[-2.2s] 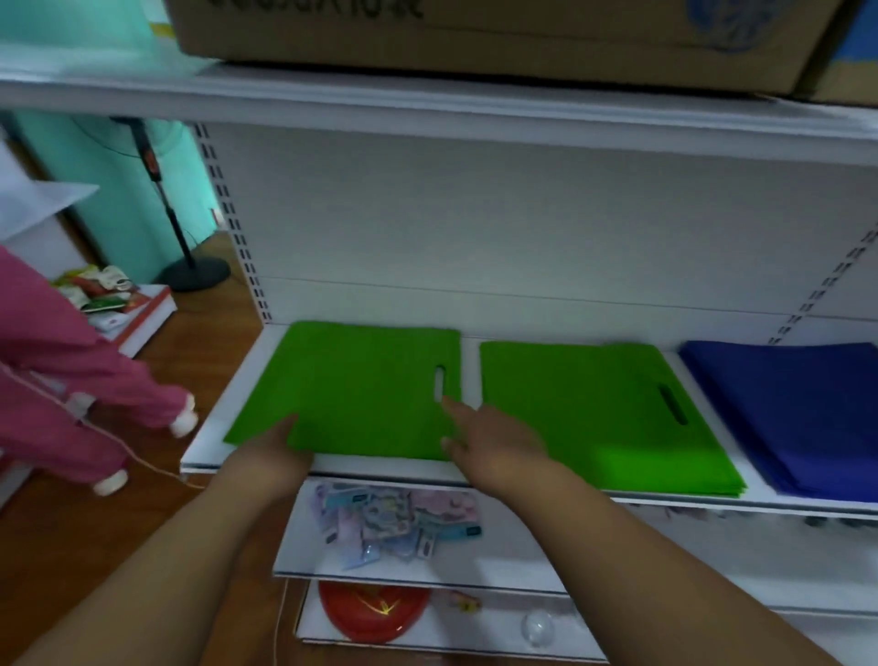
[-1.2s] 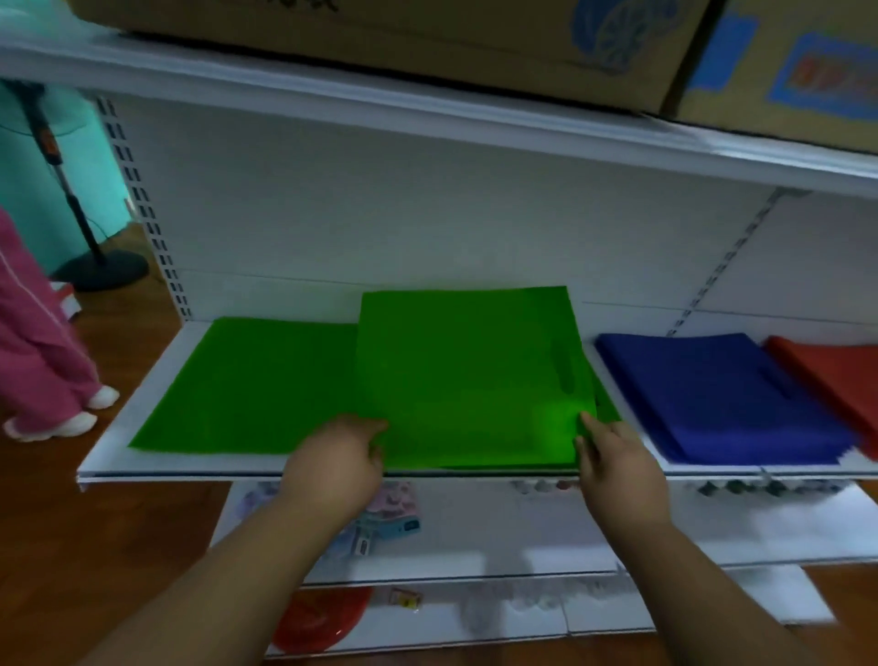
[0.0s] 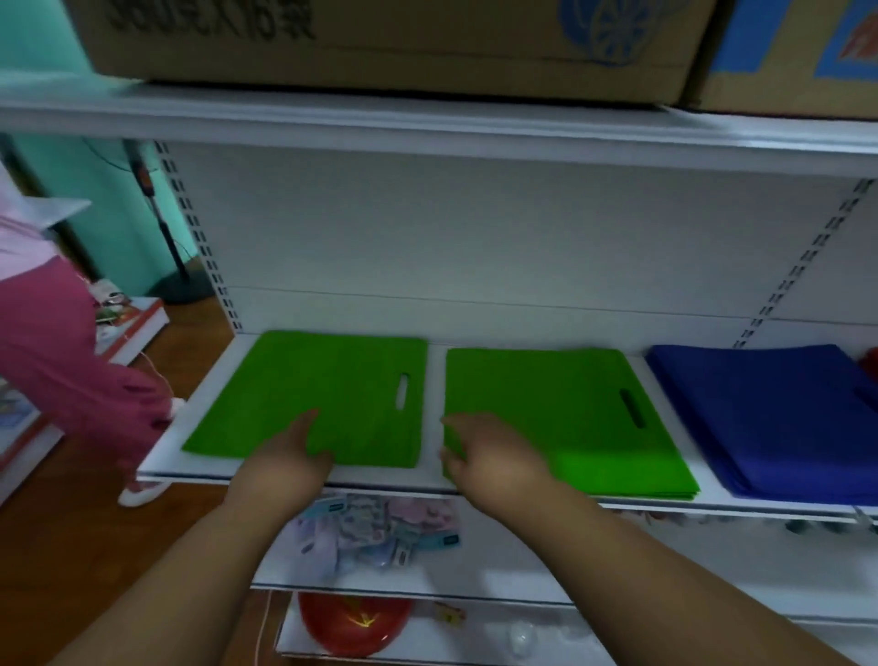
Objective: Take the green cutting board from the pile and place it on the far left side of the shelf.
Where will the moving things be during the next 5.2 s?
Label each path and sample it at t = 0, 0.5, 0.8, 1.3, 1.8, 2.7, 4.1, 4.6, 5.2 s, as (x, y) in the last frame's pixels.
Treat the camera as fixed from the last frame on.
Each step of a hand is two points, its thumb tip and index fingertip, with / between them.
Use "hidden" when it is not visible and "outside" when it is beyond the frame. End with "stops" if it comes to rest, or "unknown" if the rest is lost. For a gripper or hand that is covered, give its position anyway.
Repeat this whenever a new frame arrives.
green flat bag with handle slot: (322, 395) (314, 411) (316, 416) (501, 388) (542, 414) (536, 416) hidden hidden hidden
green flat bag with handle slot: hidden hidden hidden (305, 395) (305, 395) (305, 395) (532, 412) (537, 415) (555, 415)
left hand: (326, 451)/(313, 403) (223, 495)/(233, 468) (202, 482)/(215, 465) (402, 448)/(413, 418) (463, 463)/(470, 451) (260, 452)/(257, 424) (459, 447)/(460, 442) (470, 445)/(464, 445) (250, 468)/(255, 427)
right hand: (441, 447)/(441, 413) (376, 485)/(386, 483) (425, 503)/(412, 467) (621, 469)/(627, 440) (662, 462)/(659, 457) (373, 457)/(386, 417) (666, 455)/(638, 427) (627, 446)/(623, 437) (391, 461)/(375, 418)

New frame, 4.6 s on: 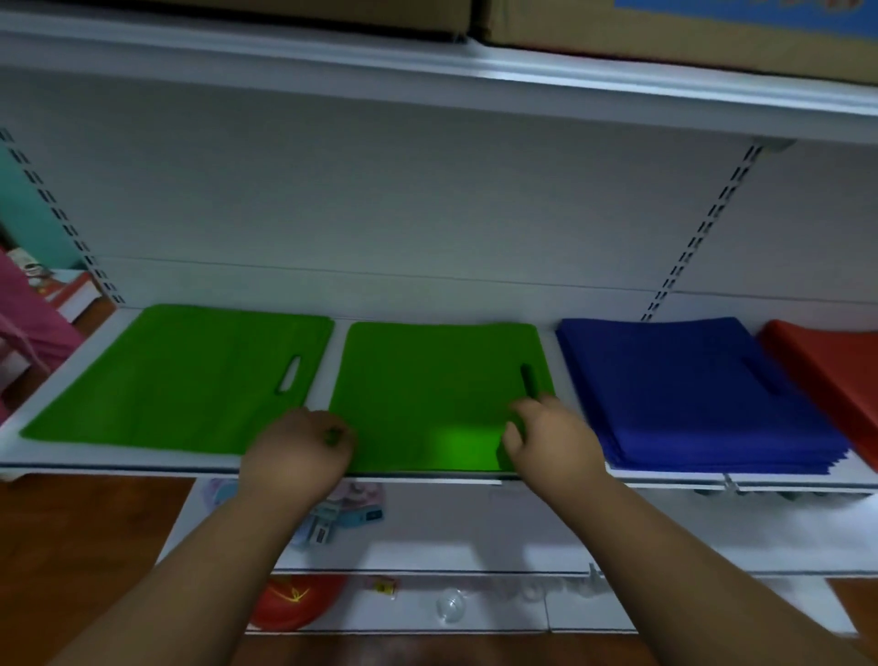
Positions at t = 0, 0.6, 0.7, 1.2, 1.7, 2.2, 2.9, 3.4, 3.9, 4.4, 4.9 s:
green flat bag with handle slot: (439, 391) (460, 391) (460, 391) (460, 391) hidden hidden hidden hidden hidden hidden hidden
green flat bag with handle slot: (195, 378) (195, 378) (179, 383) (161, 404) (356, 371) (435, 392) (434, 395) (434, 395) (434, 395) hidden hidden
green flat bag with handle slot: hidden hidden hidden hidden (184, 382) (184, 382) (184, 382) (184, 409) (310, 358) (437, 393) (447, 394)
left hand: (348, 425)/(348, 424) (105, 455)/(120, 411) (84, 476)/(111, 426) (20, 483)/(45, 467) (239, 427)/(261, 403) (335, 436)/(346, 426) (142, 446)/(145, 394) (43, 476)/(61, 464) (180, 441)/(197, 417) (344, 446)/(356, 423) (318, 431)/(310, 404)
right hand: (513, 422)/(514, 413) (268, 443)/(257, 398) (248, 450)/(260, 413) (281, 472)/(276, 426) (472, 437)/(487, 408) (538, 429)/(552, 439) (266, 445)/(280, 392) (256, 479)/(262, 452) (405, 430)/(417, 387) (540, 436)/(546, 425) (466, 426)/(474, 406)

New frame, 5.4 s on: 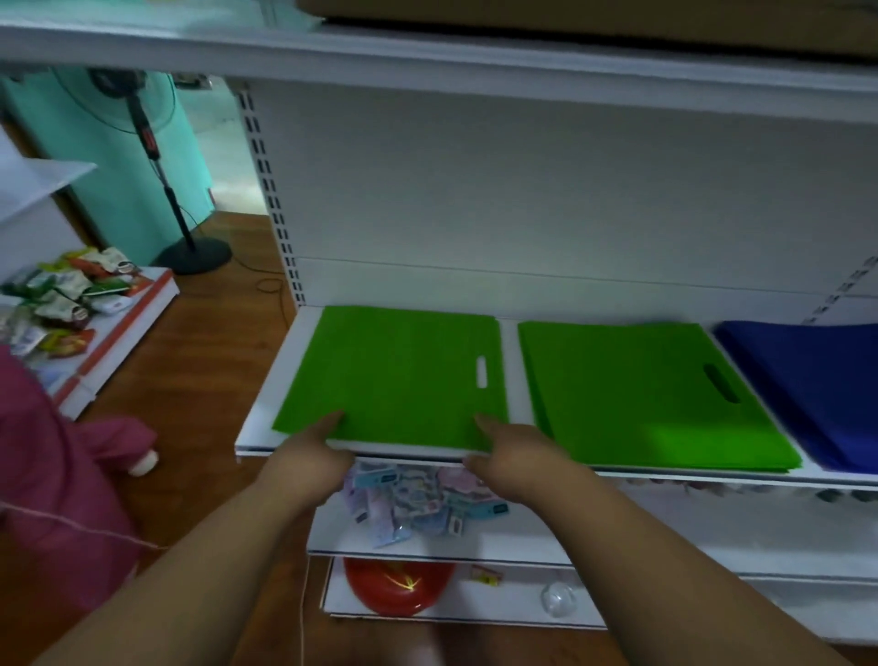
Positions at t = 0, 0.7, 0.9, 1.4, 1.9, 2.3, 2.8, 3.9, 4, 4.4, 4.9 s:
green flat bag with handle slot: (398, 376) (392, 397) (404, 399) (463, 362) (662, 379) (661, 394) (665, 395) hidden hidden hidden hidden
green flat bag with handle slot: hidden hidden hidden (320, 392) (320, 392) (320, 392) (320, 392) (570, 362) (594, 373) (623, 391) (679, 397)
left hand: (346, 449)/(341, 404) (302, 480)/(316, 450) (311, 474)/(319, 438) (348, 458)/(364, 424) (554, 454)/(555, 436) (551, 460)/(555, 459) (443, 438)/(421, 409) (490, 418)/(497, 401) (525, 414)/(529, 398) (560, 435)/(562, 430) (455, 427)/(428, 389)
right hand: (464, 455)/(475, 406) (514, 456)/(501, 413) (539, 469)/(510, 416) (607, 466)/(586, 400) (784, 440)/(764, 421) (776, 449)/(768, 447) (541, 466)/(536, 413) (714, 424)/(729, 397) (742, 425)/(747, 407) (754, 429)/(765, 439) (589, 456)/(580, 397)

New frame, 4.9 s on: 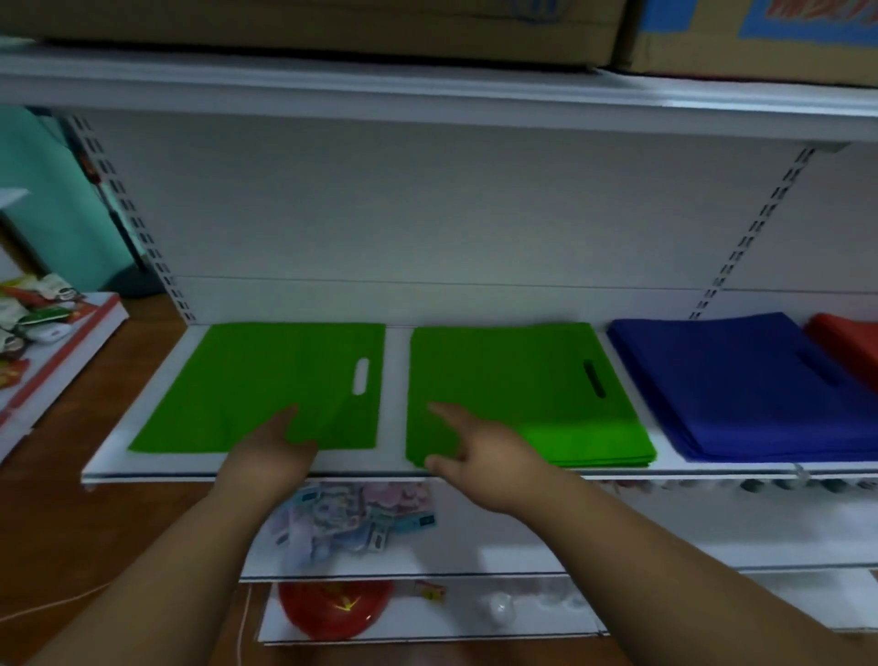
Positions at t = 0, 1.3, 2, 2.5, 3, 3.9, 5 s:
green flat bag with handle slot: (274, 386) (356, 376) (494, 395) (498, 399) (457, 395) stops
stack of green flat bags: hidden hidden hidden (515, 397) (464, 389) (458, 383) (458, 380)
left hand: (311, 438)/(292, 401) (197, 480)/(212, 443) (427, 461)/(424, 441) (429, 403)/(441, 382) (368, 394)/(354, 376) (361, 377)/(371, 384) (372, 392)/(379, 384)
right hand: (429, 459)/(432, 400) (453, 461)/(441, 415) (635, 427)/(623, 422) (606, 400)/(611, 381) (570, 382)/(549, 380) (527, 372)/(531, 387) (553, 382)/(536, 388)

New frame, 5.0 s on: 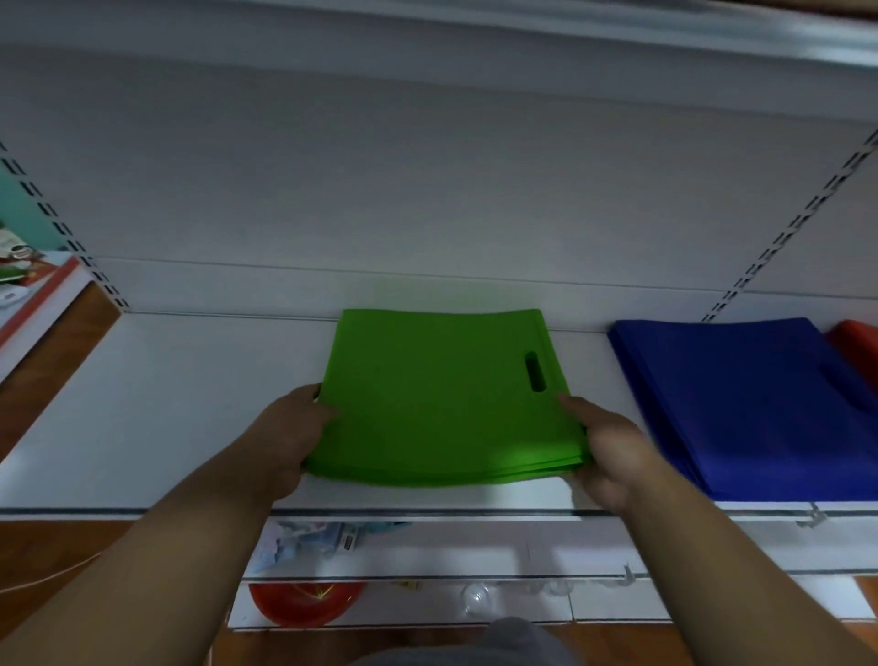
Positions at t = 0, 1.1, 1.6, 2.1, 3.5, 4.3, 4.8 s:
green flat bag with handle slot: (442, 393) (433, 393) (435, 391) (432, 389) (423, 396) (425, 393) (424, 387)
stack of green flat bags: (442, 398) (433, 398) (435, 396) (432, 394) (423, 400) (425, 399) (424, 393)
left hand: (339, 410)/(349, 398) (335, 326)/(358, 331) (339, 319)/(359, 326) (320, 352)/(336, 352) (351, 478)/(337, 406) (341, 443)/(335, 415) (361, 435)/(357, 418)
right hand: (554, 405)/(533, 410) (566, 314)/(525, 321) (551, 301)/(512, 322) (571, 360)/(543, 373) (497, 488)/(522, 420) (436, 474)/(443, 480) (473, 461)/(466, 454)

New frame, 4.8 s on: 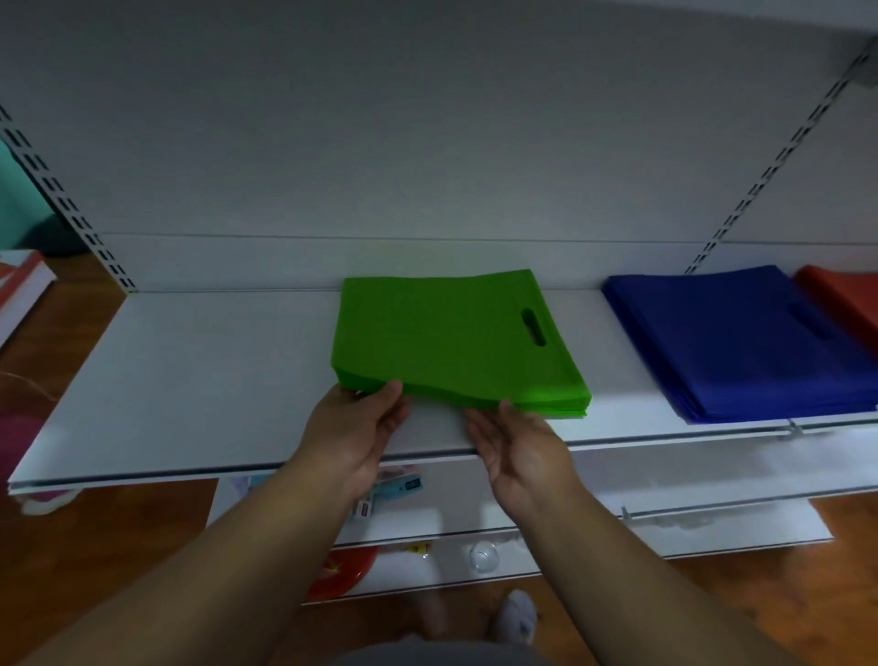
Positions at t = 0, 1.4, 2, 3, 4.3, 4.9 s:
left hand: (397, 385)/(391, 370) (352, 403)/(363, 391) (340, 361)/(357, 368) (357, 360)/(359, 363) (350, 283)/(342, 282) (346, 359)/(328, 332)
right hand: (499, 403)/(491, 398) (589, 367)/(557, 384) (579, 378)/(577, 379) (546, 337)/(539, 346) (557, 264)/(530, 284) (556, 352)/(558, 328)

